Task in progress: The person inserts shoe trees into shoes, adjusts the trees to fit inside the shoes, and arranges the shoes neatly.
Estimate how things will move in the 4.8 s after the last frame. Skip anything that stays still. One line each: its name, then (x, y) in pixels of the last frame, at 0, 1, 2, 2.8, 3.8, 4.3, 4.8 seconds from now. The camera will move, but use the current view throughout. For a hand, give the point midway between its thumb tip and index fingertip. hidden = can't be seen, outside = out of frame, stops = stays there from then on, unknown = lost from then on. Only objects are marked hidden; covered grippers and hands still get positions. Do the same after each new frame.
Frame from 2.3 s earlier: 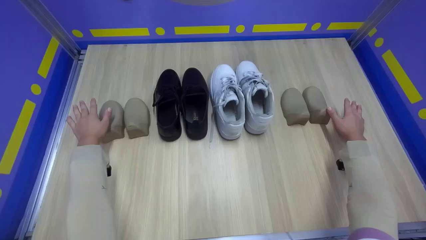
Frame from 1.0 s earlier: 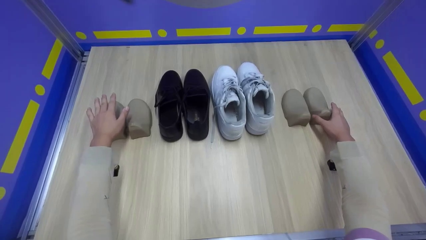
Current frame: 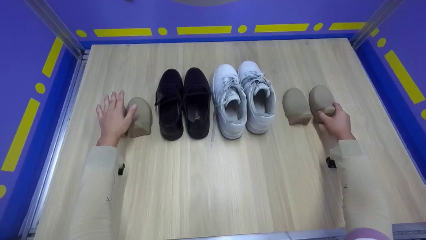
beige foam shoe tree: (322, 103) (325, 99) (324, 94) (318, 92) (306, 91) (303, 90) (300, 88)
right hand: (328, 109) (332, 106) (329, 102) (325, 100) (315, 99) (312, 98) (309, 96)

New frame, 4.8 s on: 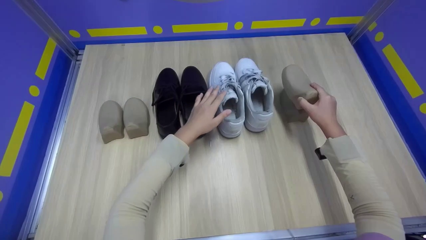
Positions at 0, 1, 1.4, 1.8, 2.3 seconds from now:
beige foam shoe tree: (298, 85) (291, 85) (288, 85) (287, 86) (285, 87)
right hand: (307, 93) (301, 93) (299, 93) (298, 94) (295, 96)

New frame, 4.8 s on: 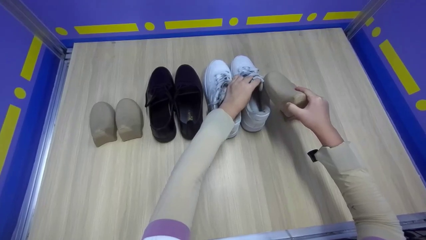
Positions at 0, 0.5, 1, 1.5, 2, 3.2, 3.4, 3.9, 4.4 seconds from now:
beige foam shoe tree: (284, 92) (284, 96) (277, 102) (270, 105) (266, 105) (261, 102) (261, 102) (261, 99) (258, 99)
right hand: (295, 99) (296, 102) (290, 108) (284, 110) (281, 111) (275, 106) (275, 105) (275, 102) (269, 102)

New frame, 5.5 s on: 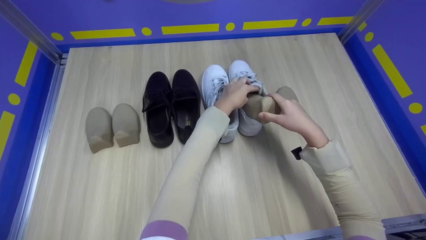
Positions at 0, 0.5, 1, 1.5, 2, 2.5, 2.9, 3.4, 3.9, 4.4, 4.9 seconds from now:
beige foam shoe tree: (259, 107) (258, 106) (255, 102) (255, 99) (255, 97) (256, 97) (255, 100) (254, 101) (255, 101) (254, 99) (254, 97)
right hand: (264, 108) (263, 107) (260, 104) (259, 102) (256, 98) (257, 96) (257, 100) (258, 101) (258, 101) (257, 100) (255, 98)

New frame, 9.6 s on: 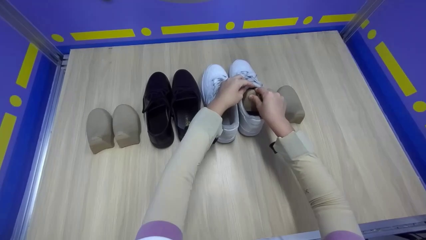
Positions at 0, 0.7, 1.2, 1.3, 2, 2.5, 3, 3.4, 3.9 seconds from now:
right hand: (255, 98) (259, 91) (259, 93) (259, 94) (259, 95) (262, 93) stops

